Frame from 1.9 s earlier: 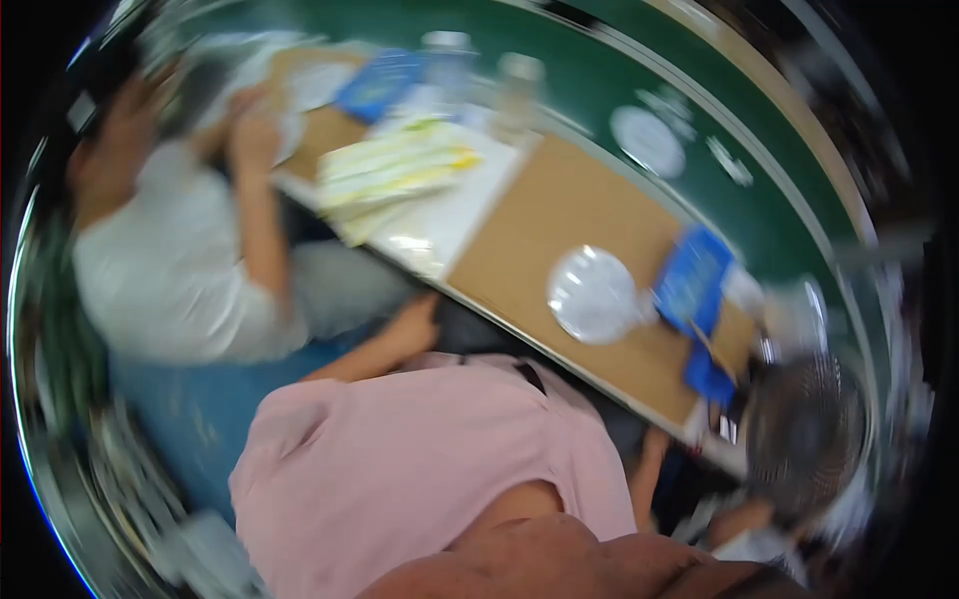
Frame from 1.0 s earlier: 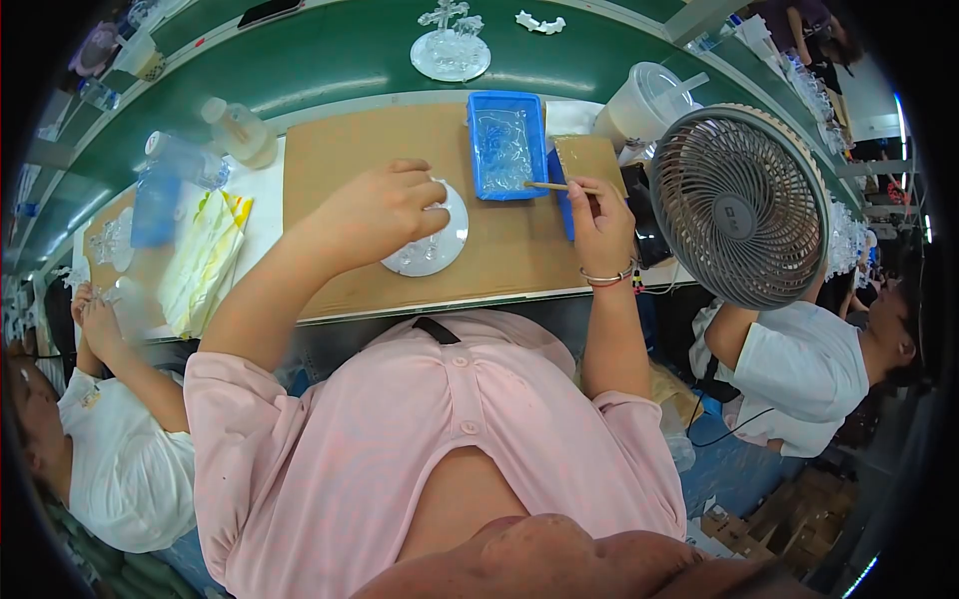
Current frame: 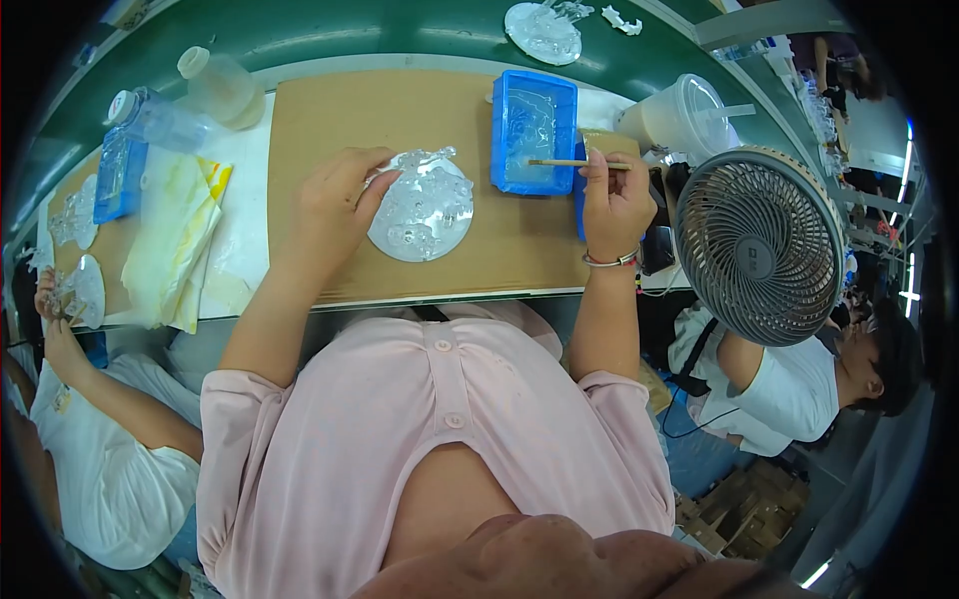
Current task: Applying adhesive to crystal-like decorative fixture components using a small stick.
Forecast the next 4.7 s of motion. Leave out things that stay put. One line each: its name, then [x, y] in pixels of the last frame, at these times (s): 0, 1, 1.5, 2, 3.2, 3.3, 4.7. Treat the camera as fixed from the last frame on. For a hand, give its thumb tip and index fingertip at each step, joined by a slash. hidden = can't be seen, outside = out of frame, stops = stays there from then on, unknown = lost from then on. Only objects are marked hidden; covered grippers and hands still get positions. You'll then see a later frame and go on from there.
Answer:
thin wooden glue stick: [578, 163] [617, 187] [524, 202] [495, 198] [458, 208] [443, 217] [515, 184]
crystal ornament on round mirror base: [421, 207] [423, 192] [424, 191] [430, 194] [440, 193] [440, 194] [418, 207]
right hand: [592, 153]/[603, 156] [666, 193]/[662, 195] [542, 198]/[556, 195] [499, 189]/[506, 189] [452, 210]/[458, 205] [439, 229]/[444, 222] [522, 180]/[524, 177]

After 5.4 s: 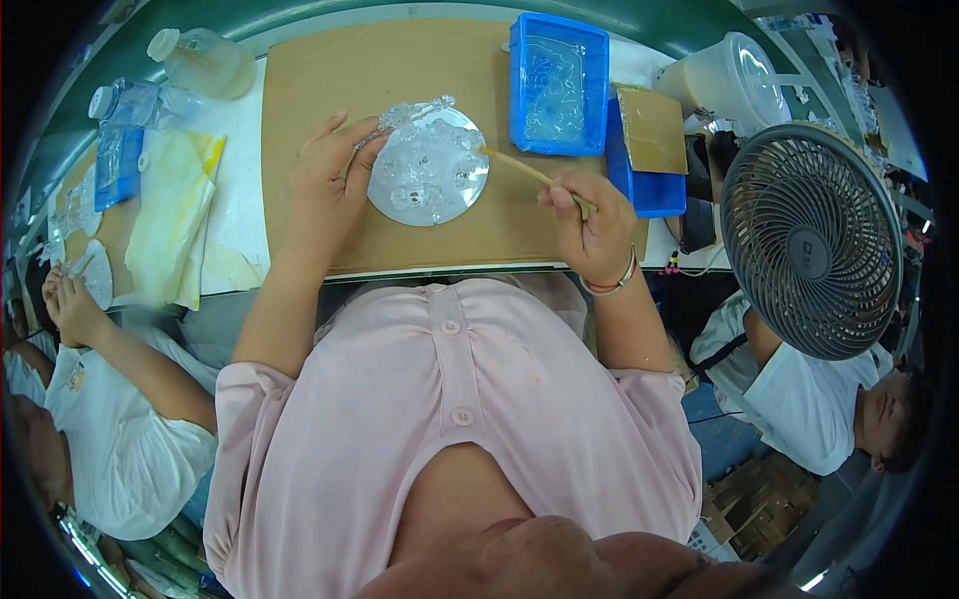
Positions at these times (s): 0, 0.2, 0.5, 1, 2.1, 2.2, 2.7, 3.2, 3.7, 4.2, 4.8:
thin wooden glue stick: [539, 177] [546, 191] [535, 204] [613, 151] [523, 215] [509, 209] [539, 216] [529, 234] [536, 218] [538, 207] [536, 196]
crystal ornament on round mirror base: [429, 165] [429, 164] [430, 164] [428, 161] [428, 166] [427, 165] [423, 165] [425, 169] [413, 182] [410, 185] [409, 176]
left hand: [379, 140]/[375, 121] [378, 141]/[374, 122] [377, 142]/[374, 124] [373, 152]/[369, 131] [363, 175]/[360, 157] [364, 177]/[360, 157] [386, 201]/[377, 78] [374, 198]/[415, 110] [383, 236]/[388, 140] [397, 241]/[373, 155] [418, 231]/[370, 157]
right hand: [553, 184]/[560, 180] [557, 201]/[563, 196] [548, 214]/[555, 212] [638, 169]/[648, 161] [543, 223]/[549, 221] [527, 221]/[533, 219] [559, 236]/[566, 229] [549, 247]/[551, 241] [561, 227]/[562, 216] [563, 217]/[566, 209] [559, 209]/[561, 204]

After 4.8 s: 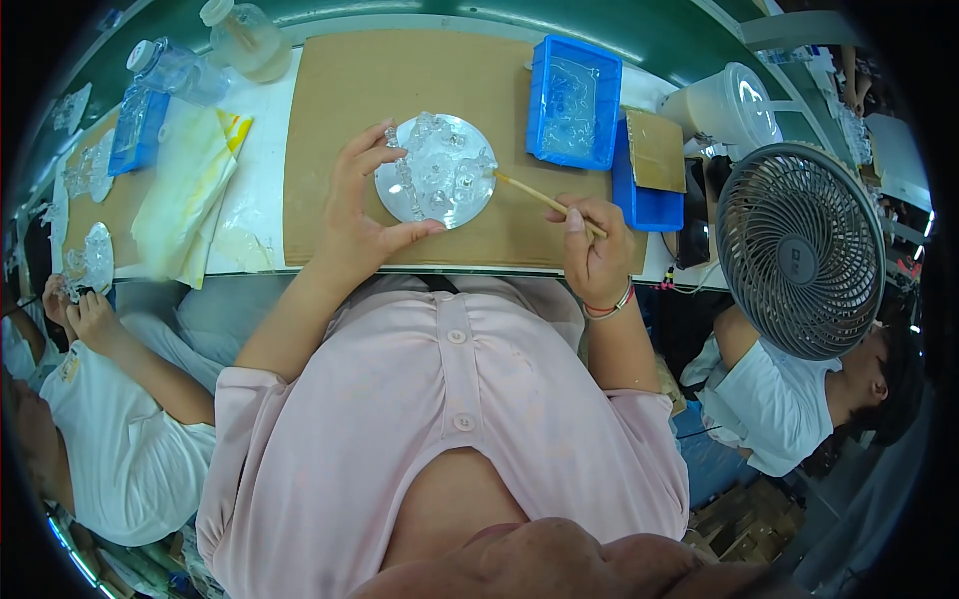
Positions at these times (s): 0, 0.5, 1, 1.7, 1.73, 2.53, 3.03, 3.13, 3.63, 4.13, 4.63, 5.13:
thin wooden glue stick: [550, 202] [536, 239] [527, 241] [608, 144] [602, 140] [535, 221] [541, 223] [544, 210] [518, 238] [529, 230] [516, 246] [539, 220]
left hand: [436, 227]/[401, 149] [429, 228]/[407, 140] [441, 228]/[365, 132] [427, 218]/[352, 121] [424, 216]/[350, 121] [423, 208]/[392, 123] [405, 186]/[402, 141] [407, 188]/[400, 145] [401, 189]/[394, 167] [413, 197]/[402, 177] [423, 197]/[409, 169] [406, 195]/[405, 179]
right hand: [571, 215]/[573, 210] [559, 246]/[560, 242] [549, 254]/[549, 248] [632, 162]/[634, 158] [626, 156]/[628, 151] [559, 230]/[558, 225] [564, 226]/[566, 220] [564, 219]/[566, 214] [541, 240]/[539, 236] [556, 237]/[554, 232] [546, 250]/[544, 247] [564, 229]/[561, 226]

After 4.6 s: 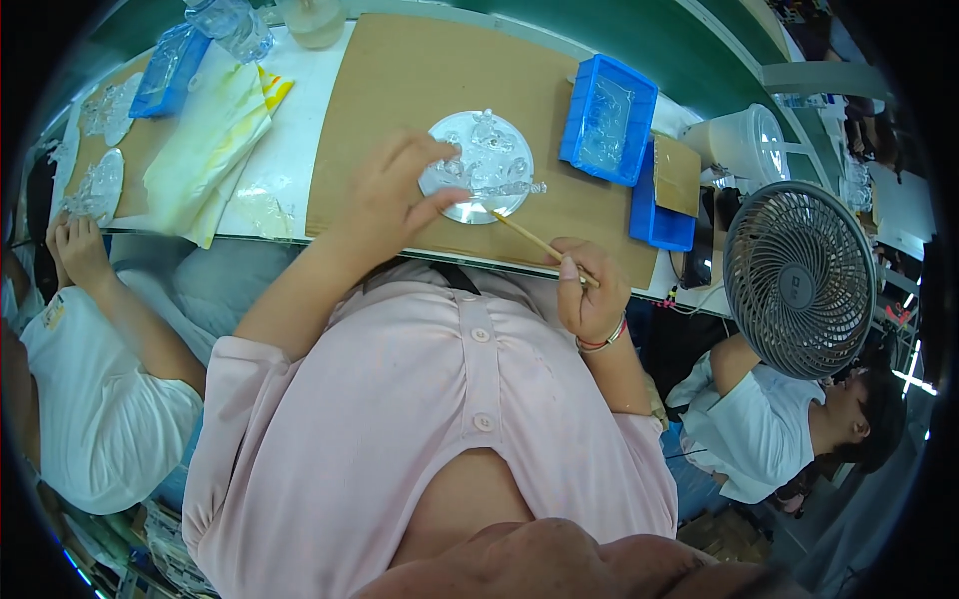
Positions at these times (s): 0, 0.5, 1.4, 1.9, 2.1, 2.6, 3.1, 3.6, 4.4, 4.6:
thin wooden glue stick: [544, 246] [568, 224] [548, 238] [616, 234] [653, 181] [637, 165] [619, 234] [544, 238] [532, 253] [577, 225]
crystal ornament on round mirror base: outside outside outside outside outside outside outside [414, 61] [381, 77] [381, 77]
left hand: [463, 185]/[457, 155] [444, 181]/[447, 166] [475, 192]/[471, 181] [474, 194]/[469, 180] [469, 197]/[471, 181] [466, 46]/[469, 23] outside [413, 55]/[409, 21] [475, 202]/[484, 174] [468, 197]/[476, 171]
right hand: [572, 253]/[571, 249] [591, 235]/[588, 232] [564, 247]/[564, 242] [650, 250]/[649, 248] [673, 199]/[672, 198] [651, 173]/[652, 172] [646, 256]/[649, 250] [559, 246]/[560, 242] [549, 262]/[549, 258] [592, 237]/[592, 233]

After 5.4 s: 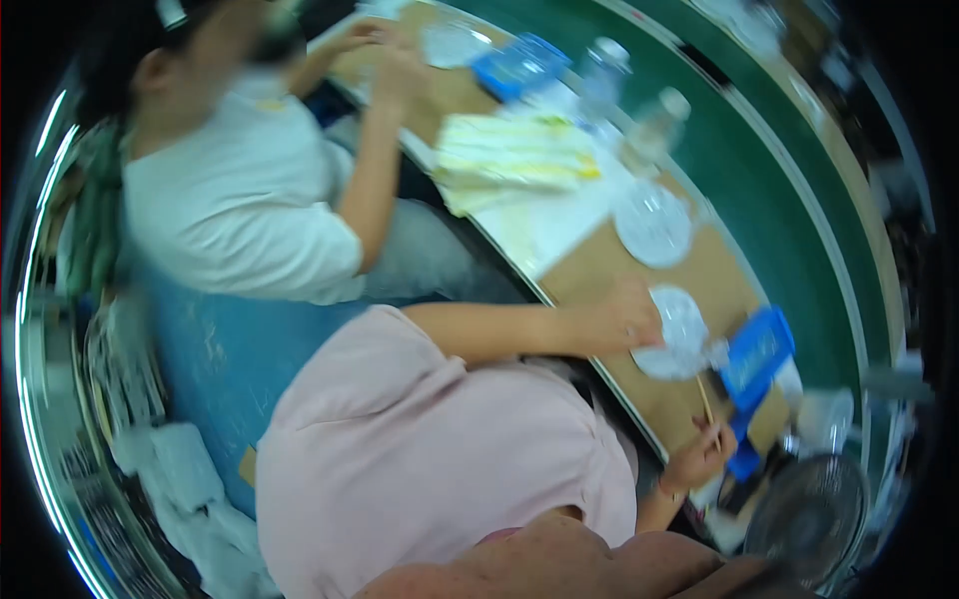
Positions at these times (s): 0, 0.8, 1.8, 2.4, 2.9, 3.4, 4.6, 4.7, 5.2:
thin wooden glue stick: [707, 407] [752, 420] [740, 459] [728, 454] [761, 399] [760, 375] [779, 371] [778, 369] [746, 438]
crystal ornament on round mirror base: [673, 332] [666, 332] [765, 212] [826, 352] stops
crystal ornament on round mirror base: [653, 223] [653, 223] [653, 223] [654, 220] [670, 320] [664, 327] stops
left hand: [649, 342]/[650, 340] [679, 360]/[689, 348] [773, 260]/[785, 243] [677, 189]/[691, 194] [692, 283]/[712, 271] [681, 297]/[691, 284] [667, 301]/[679, 288] stops
right hand: [711, 424]/[713, 417] [731, 493]/[748, 475] [699, 473]/[715, 459] [700, 499]/[722, 482] [766, 409]/[772, 413] [772, 379]/[775, 383] [794, 373]/[793, 377] [790, 370]/[789, 376] [771, 474]/[768, 471]

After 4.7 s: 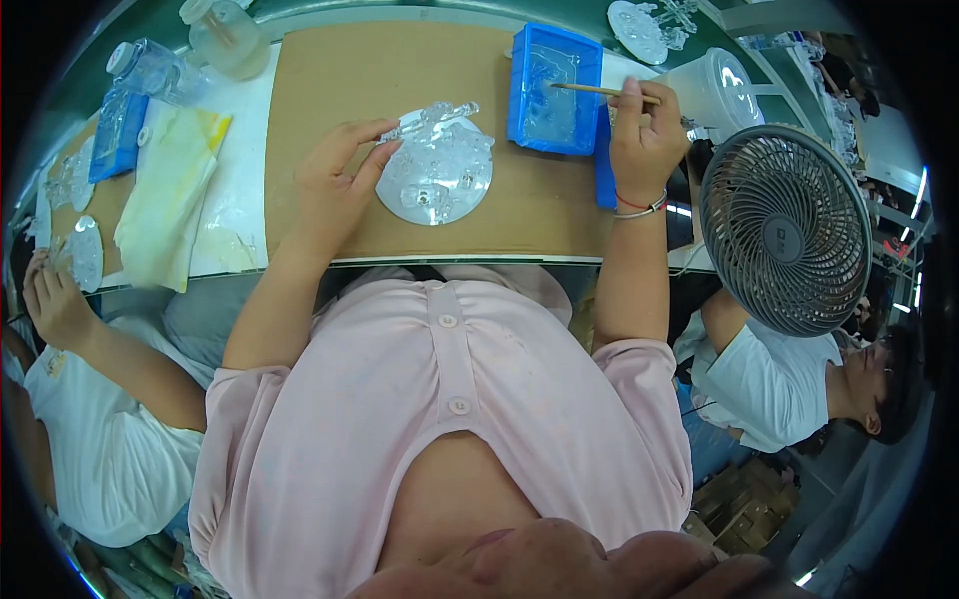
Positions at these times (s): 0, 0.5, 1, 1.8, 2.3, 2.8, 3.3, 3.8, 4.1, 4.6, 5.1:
thin wooden glue stick: [605, 91] [623, 203] [514, 184] [476, 196] [427, 200] [471, 146] [493, 174] [539, 159] [550, 175] [533, 196] [581, 131]
left hand: [392, 146]/[391, 124] [394, 142]/[392, 122] [399, 143]/[398, 125] [406, 147]/[404, 131] [406, 144]/[405, 129] [412, 147]/[411, 131] [410, 142]/[414, 132] [406, 143]/[410, 131] [410, 142]/[410, 124] [408, 136]/[414, 114] [390, 135]/[393, 114]
right hand: [623, 83]/[628, 89] [691, 227]/[684, 221] [539, 179]/[544, 182] [505, 203]/[512, 198] [433, 226]/[437, 228] [476, 145]/[486, 148] [506, 177]/[514, 179] [564, 148]/[563, 151] [572, 166]/[573, 164] [554, 216]/[557, 213] [603, 142]/[605, 139]

